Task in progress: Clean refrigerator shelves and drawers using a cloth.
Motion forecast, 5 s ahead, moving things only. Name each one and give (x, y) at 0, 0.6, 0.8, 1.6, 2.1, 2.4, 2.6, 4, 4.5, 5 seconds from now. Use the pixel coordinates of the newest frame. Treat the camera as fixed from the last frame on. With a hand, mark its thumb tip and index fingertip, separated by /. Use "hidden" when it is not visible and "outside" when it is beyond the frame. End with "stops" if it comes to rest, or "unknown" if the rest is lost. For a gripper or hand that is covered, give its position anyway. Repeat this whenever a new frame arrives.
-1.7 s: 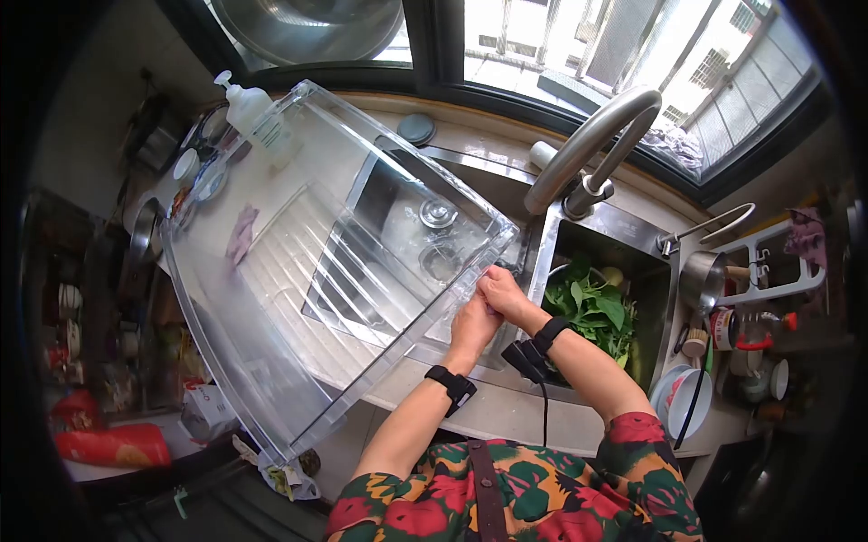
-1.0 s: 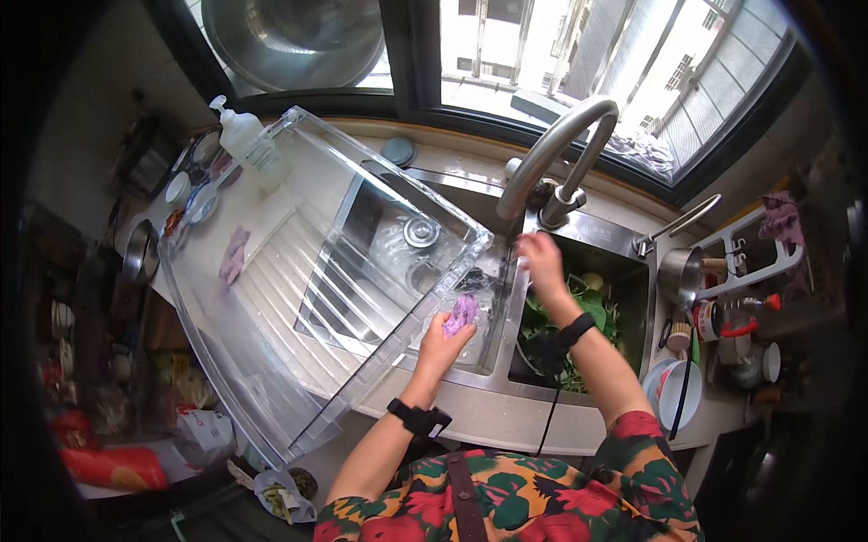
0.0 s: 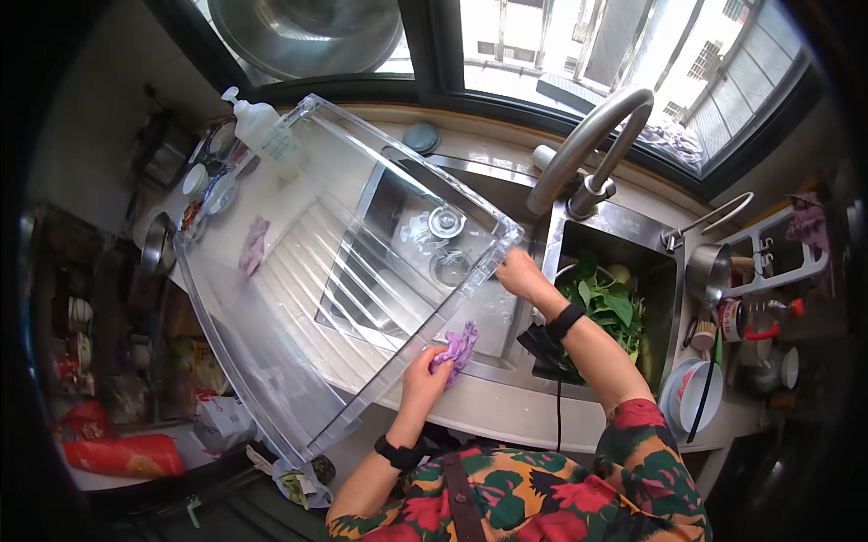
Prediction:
clear plastic refrigerator drawer: (332, 271) (346, 281) (350, 283) (344, 282) (339, 287) (332, 284) (316, 284) (269, 275) (280, 282) (279, 273)
purple cleaning cloth: (457, 350) (468, 370) (472, 376) (471, 372) (442, 415) (352, 459) (256, 402) (478, 206) (379, 137) (370, 200)
round metal sink strainer: (445, 221) (432, 223) (432, 241) (448, 267) stops
left hand: (451, 363)/(446, 350) (429, 424)/(426, 411) (404, 466)/(400, 453) (395, 460)/(392, 448) (405, 427)/(406, 414) (311, 453)/(309, 441) (221, 411)/(222, 399) (399, 223)/(427, 195) (338, 147)/(343, 136) (335, 185)/(342, 179)
right hand: (499, 260)/(496, 255) (447, 234)/(429, 220) (450, 255)/(437, 251) (464, 278)/(452, 277) (503, 279)/(495, 268) (516, 276)/(512, 262) (525, 278)/(521, 261) (410, 348)/(479, 304) (412, 347)/(480, 308) (418, 345)/(484, 306)

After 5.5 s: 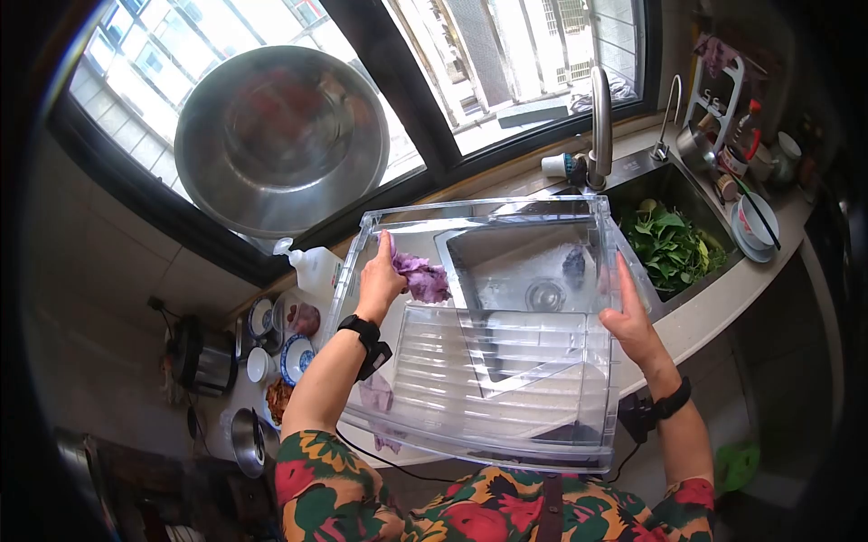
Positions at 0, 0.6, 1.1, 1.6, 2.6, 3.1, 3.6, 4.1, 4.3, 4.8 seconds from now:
clear plastic refrigerator drawer: (475, 332) (485, 330) (482, 327) (484, 340) (489, 350) (458, 383) (426, 393) (440, 368) (445, 363) (457, 352)
purple cleaning cloth: (420, 276) (393, 240) (536, 328) (526, 348) (526, 348) (526, 348) (541, 354) (395, 380) (408, 364) (339, 407)
left hand: (402, 274)/(384, 225) (384, 238)/(376, 224) (519, 327)/(522, 311) (342, 373)/(310, 348) (380, 425)/(376, 431) (358, 414)/(356, 423) (360, 416)/(356, 422) (357, 418)/(354, 426) (360, 418)/(356, 426) (346, 414)/(348, 422)
right hand: (607, 308)/(620, 249) (608, 308)/(621, 252) (608, 304)/(621, 250) (599, 309)/(618, 249) (599, 307)/(601, 242) (412, 381)/(393, 365) (514, 370)/(494, 365) (424, 391)/(404, 391) (427, 391)/(415, 385) (342, 407)/(334, 403)

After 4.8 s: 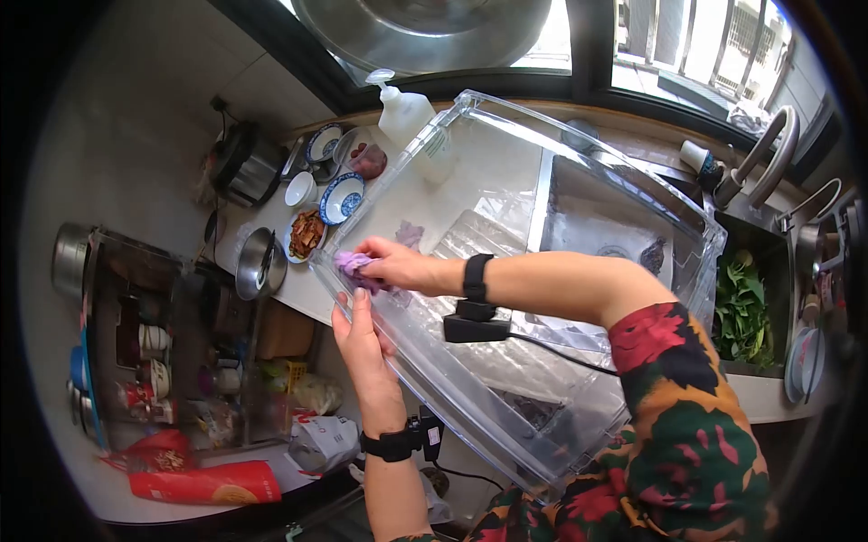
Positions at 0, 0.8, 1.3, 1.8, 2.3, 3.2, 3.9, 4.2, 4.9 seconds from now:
clear plastic refrigerator drawer: (515, 278) (512, 284) (511, 283) (516, 282) (507, 289) (509, 294) (518, 277) stops
purple cleaning cloth: (359, 268) (461, 171) (582, 246) (658, 266) (644, 294) (633, 301) (534, 335) (531, 343) (527, 311)
left hand: (362, 286)/(360, 294) (356, 287)/(346, 286) (356, 292)/(346, 291) (360, 292)/(350, 290) (360, 294)/(349, 288) (366, 318)/(319, 303) (523, 321)/(547, 321) (520, 329)/(543, 325) (437, 332)/(446, 321)
right hand: (362, 273)/(356, 263) (494, 214)/(489, 209) (572, 247)/(560, 241) (659, 263)/(649, 274) (652, 315)/(655, 311) (629, 341)/(626, 326) (544, 374)/(560, 355) (537, 377)/(550, 357) (527, 431)/(543, 366)

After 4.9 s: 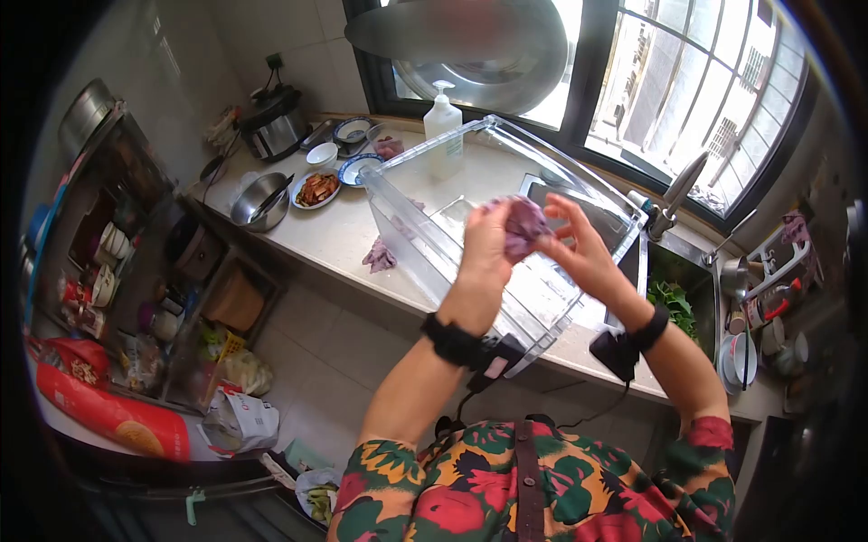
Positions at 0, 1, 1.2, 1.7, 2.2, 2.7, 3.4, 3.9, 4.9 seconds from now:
clear plastic refrigerator drawer: (505, 237) (486, 233) (479, 235) (554, 231) (596, 241) (589, 258) (545, 228) (519, 225) (548, 223)
purple cleaning cloth: (522, 226) (388, 240) (436, 303) (559, 265) (571, 317) (570, 316) (451, 320) (486, 346) (446, 202)
left hand: (489, 186)/(490, 190) (408, 249)/(402, 246) (459, 311)/(447, 301) (553, 312)/(560, 265) (571, 326)/(583, 293) (570, 324)/(583, 292) (439, 303)/(451, 294) (494, 340)/(491, 331) (462, 194)/(454, 192)
right hand: (538, 257)/(548, 214) (512, 323)/(505, 275) (511, 321)/(503, 273) (590, 277)/(585, 242) (563, 326)/(586, 303) (557, 322)/(576, 310) (514, 350)/(530, 312) (558, 314)/(551, 320) (622, 260)/(626, 247)

